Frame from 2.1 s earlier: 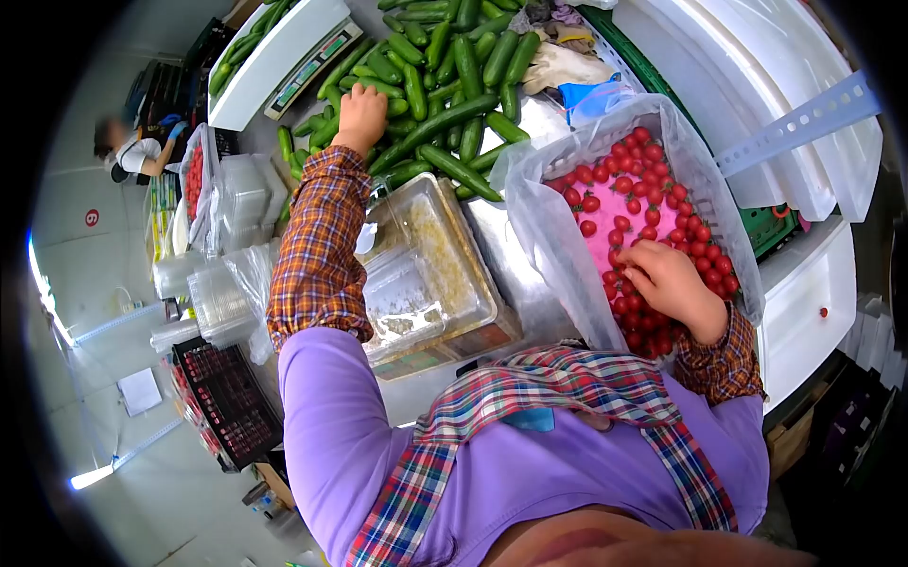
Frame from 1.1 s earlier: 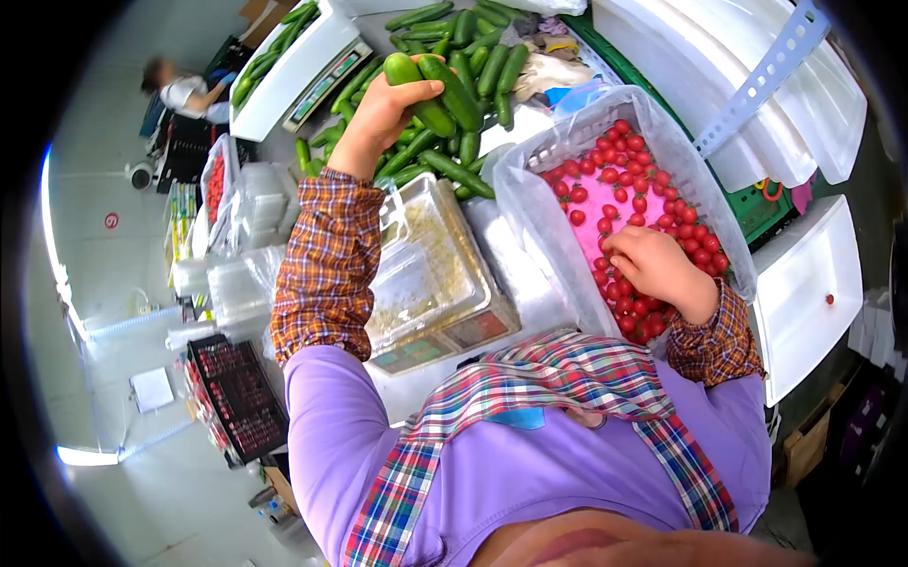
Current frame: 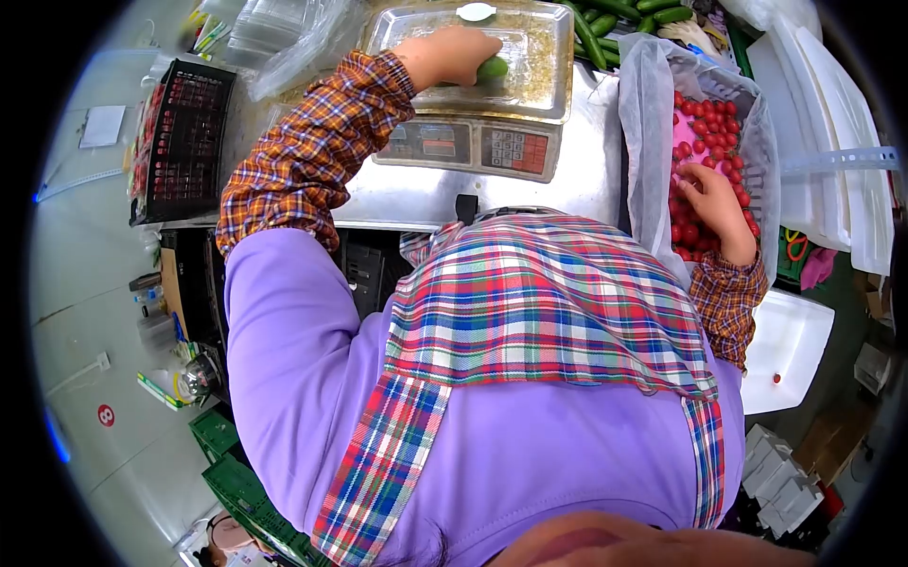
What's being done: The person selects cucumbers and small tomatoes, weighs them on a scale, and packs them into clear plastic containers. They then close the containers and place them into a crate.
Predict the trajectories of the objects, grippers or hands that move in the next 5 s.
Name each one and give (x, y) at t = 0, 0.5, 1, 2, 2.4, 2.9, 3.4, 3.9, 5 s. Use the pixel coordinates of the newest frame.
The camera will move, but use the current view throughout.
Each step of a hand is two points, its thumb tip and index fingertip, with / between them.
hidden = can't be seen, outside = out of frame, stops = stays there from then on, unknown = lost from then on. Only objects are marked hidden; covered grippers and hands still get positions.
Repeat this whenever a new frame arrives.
pair of green cucumbers: (487, 69) (468, 75) (462, 78) (459, 66) (474, 68) stops
handful of cherry tomatoes: hidden hidden hidden hidden hidden hidden (694, 172) (556, 81) (456, 47)
left hand: (468, 74)/(488, 53) (449, 82)/(468, 50) (465, 51)/(465, 33) (422, 45)/(417, 45) (430, 37)/(422, 31) (563, 199)/(565, 192) (547, 181)/(552, 177) (514, 69)/(513, 48) (424, 61)/(420, 56)
right hand: (682, 184)/(681, 171) (678, 187)/(677, 173) (674, 194)/(672, 159) (666, 204)/(660, 164) (653, 206)/(645, 172) (645, 200)/(637, 185) (678, 175)/(675, 168) (555, 47)/(529, 60) (474, 46)/(479, 22)

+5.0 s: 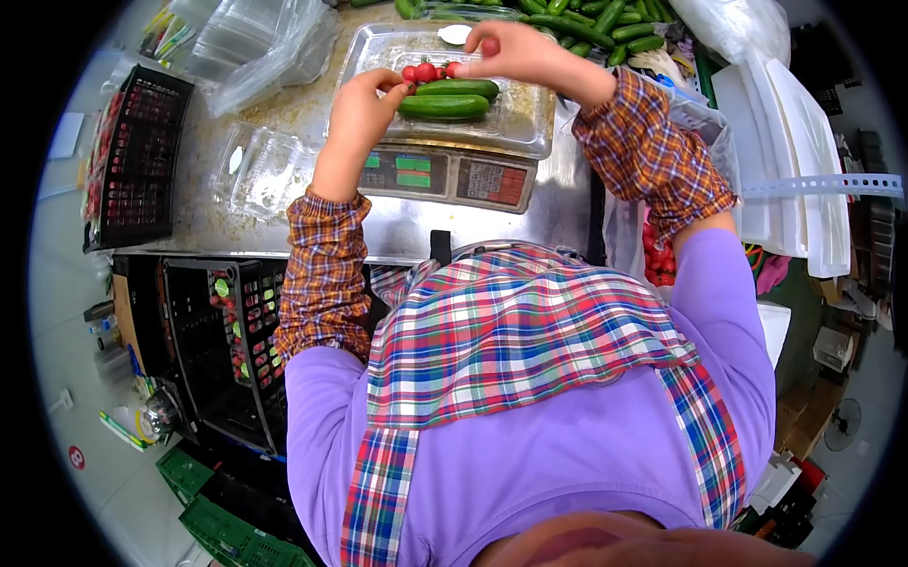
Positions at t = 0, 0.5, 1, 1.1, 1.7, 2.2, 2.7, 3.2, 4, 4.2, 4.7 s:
handful of cherry tomatoes: hidden hidden hidden hidden hidden hidden hidden (633, 249) (513, 94) (463, 77) (471, 84)
red cherry tomato: hidden (451, 221) hidden hidden hidden (486, 122) stops
left hand: (404, 87)/(399, 81) (425, 160)/(413, 144) (462, 227)/(468, 217) (460, 223)/(467, 214) (478, 117)/(477, 110) (480, 121)/(484, 115) (470, 113)/(467, 106) (442, 134)/(444, 128) (465, 64)/(490, 77) (422, 66)/(429, 62) (419, 98)/(413, 78)
right hand: (460, 75)/(465, 49) (622, 111)/(620, 84) (653, 216)/(654, 195) (642, 224)/(645, 201) (633, 254)/(626, 228) (622, 267)/(611, 239) (622, 265)/(599, 243) (631, 268)/(616, 244) (500, 67)/(485, 70) (435, 56)/(430, 59) (479, 91)/(454, 72)

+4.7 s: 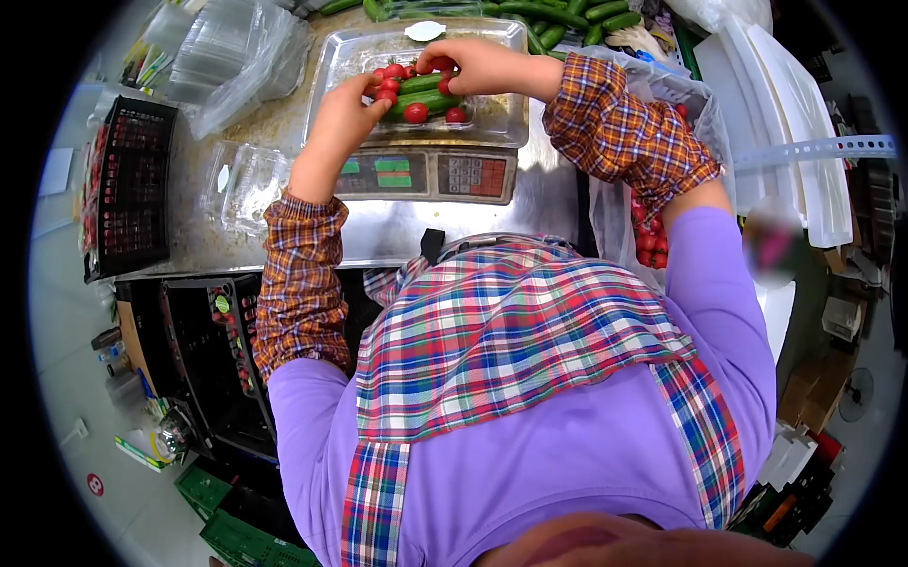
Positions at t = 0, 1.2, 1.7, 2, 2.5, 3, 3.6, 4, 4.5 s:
handful of cherry tomatoes: (440, 79) (448, 72) (435, 85) (434, 86) (398, 86) (399, 111) stops
left hand: (389, 100)/(381, 80) (374, 88)/(385, 68) (395, 83)/(382, 63) (396, 84)/(394, 70) (309, 174)/(317, 183) (388, 325)/(386, 338) (392, 321)/(386, 311) (394, 313)/(384, 315) (401, 317)/(400, 319)
right hand: (449, 85)/(422, 69) (443, 90)/(436, 77) (401, 68)/(397, 65) (402, 80)/(401, 74) (389, 106)/(382, 86) outside/(431, 9) (448, 30)/(447, 25) (462, 61)/(440, 30) (656, 153)/(657, 139)

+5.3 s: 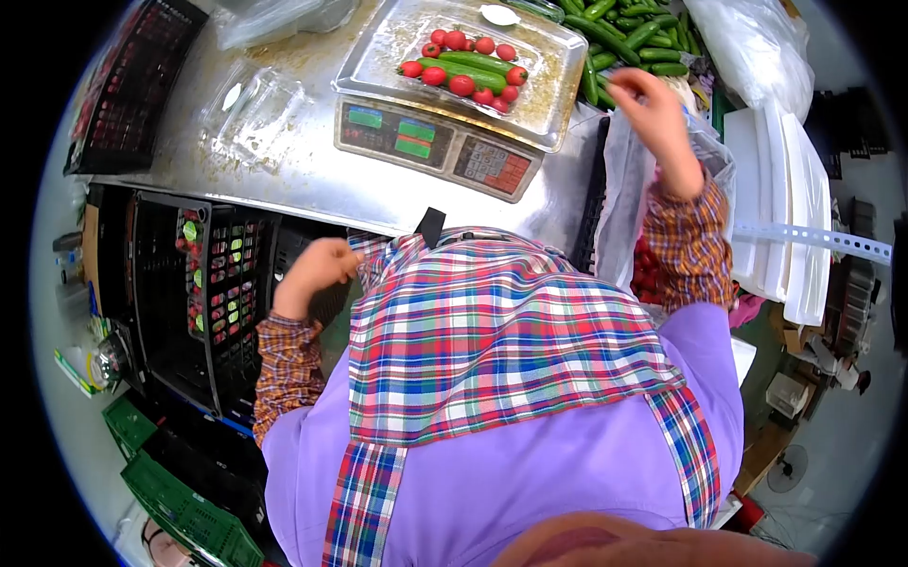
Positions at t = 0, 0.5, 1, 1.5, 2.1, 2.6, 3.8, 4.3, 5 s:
handful of cherry tomatoes: (447, 79) (447, 79) (447, 79) (447, 79) (465, 74) hidden (447, 83) stops
left hand: (362, 257)/(354, 269) (409, 65)/(399, 49) (421, 60)/(399, 57) (414, 72)/(403, 64) (477, 74)/(459, 68) (498, 84)/(510, 83) (356, 46)/(355, 43) (437, 47)/(426, 31) (422, 69)/(401, 57)
right hand: (612, 89)/(614, 79) (519, 55)/(525, 45) (534, 67)/(537, 45) (532, 83)/(530, 72) (519, 75)/(525, 73) (528, 72)/(530, 60) (501, 95)/(514, 91) (544, 102)/(542, 90) (566, 76)/(556, 66)

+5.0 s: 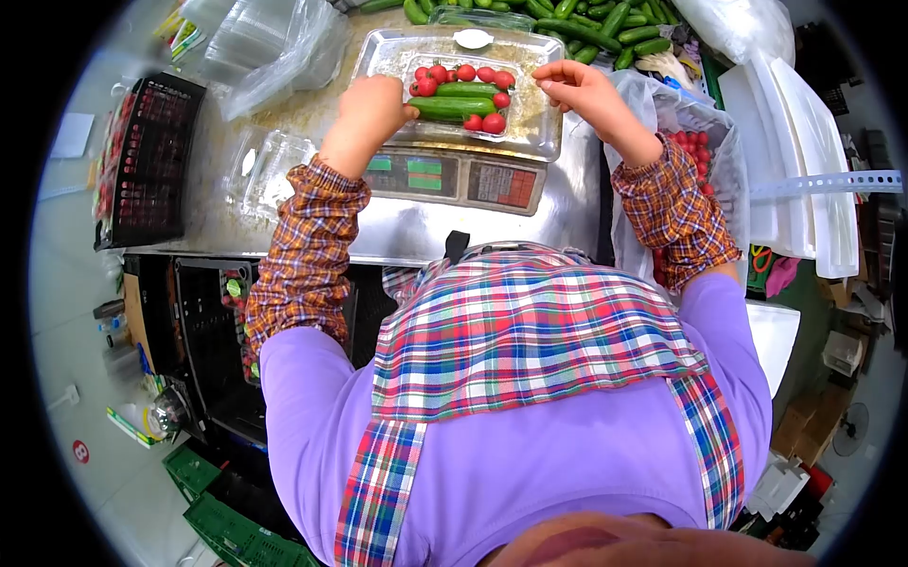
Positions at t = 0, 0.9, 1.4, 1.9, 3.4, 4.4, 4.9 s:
clear plastic clamshell container: (460, 92) (460, 92) (461, 94) (455, 96) (455, 96) (200, 342) (256, 320)
pair of green cucumbers: (455, 101) (455, 101) (455, 101) (455, 101) (455, 101) (200, 341) hidden
handful of cherry tomatoes: (444, 74) (444, 74) (444, 74) (444, 74) (444, 74) (190, 341) hidden
handful of cherry tomatoes: (440, 116) (440, 116) (440, 116) (440, 116) (440, 116) (212, 348) hidden
left hand: (413, 109)/(391, 103) (457, 96)/(452, 87) (392, 44)/(388, 52) (379, 37)/(399, 47) (317, 73)/(318, 78) (201, 379)/(201, 368) (243, 336)/(253, 335)
right hand: (543, 85)/(533, 77) (489, 110)/(500, 104) (492, 60)/(494, 45) (559, 67)/(561, 61) (560, 77)/(557, 71) (489, 85)/(471, 75) (558, 90)/(544, 80)

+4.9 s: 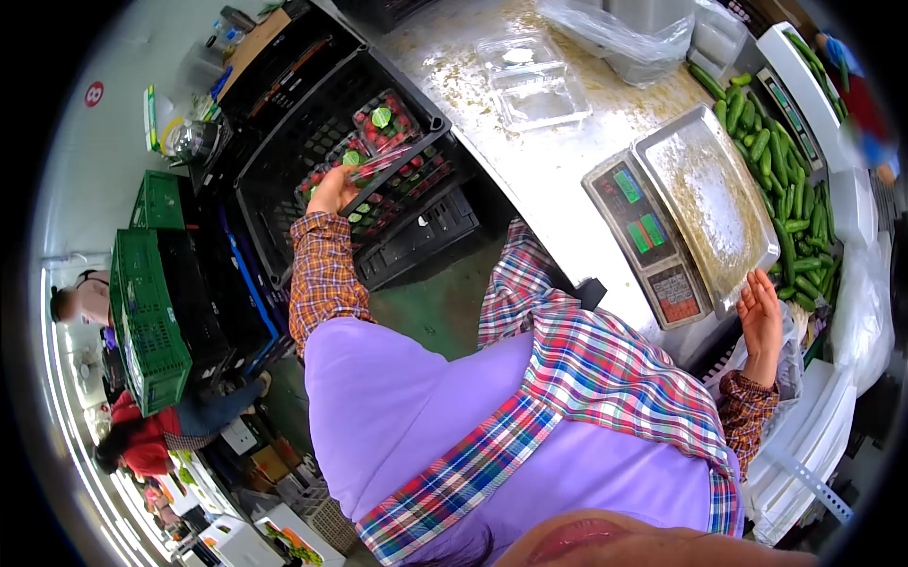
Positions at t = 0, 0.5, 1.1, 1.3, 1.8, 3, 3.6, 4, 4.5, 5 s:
clear plastic clamshell container: (372, 166) (363, 170) (404, 138) hidden hidden hidden hidden hidden hidden hidden
clear plastic clamshell container: (532, 85) (532, 85) (542, 95) (542, 95) (678, 98) (701, 199) stops
pair of green cucumbers: hidden hidden hidden hidden hidden hidden hidden hidden (755, 222) (722, 229)
left hand: (350, 164)/(356, 173) (377, 173)/(375, 170) (539, 123)/(537, 121) (540, 108)/(537, 102) (673, 113)/(667, 107) (790, 168)/(793, 159) (773, 167)/(787, 162) (792, 176)/(809, 160) (739, 223)/(761, 215) (729, 255)/(745, 217)
right hand: (761, 287)/(756, 269) (771, 322)/(768, 305) (769, 392)/(772, 379) (762, 394)/(765, 383) (742, 379)/(747, 371) (732, 406)/(741, 399) (726, 407)/(734, 399) (728, 408)/(735, 399) (729, 408)/(738, 399) (722, 403)/(731, 394)

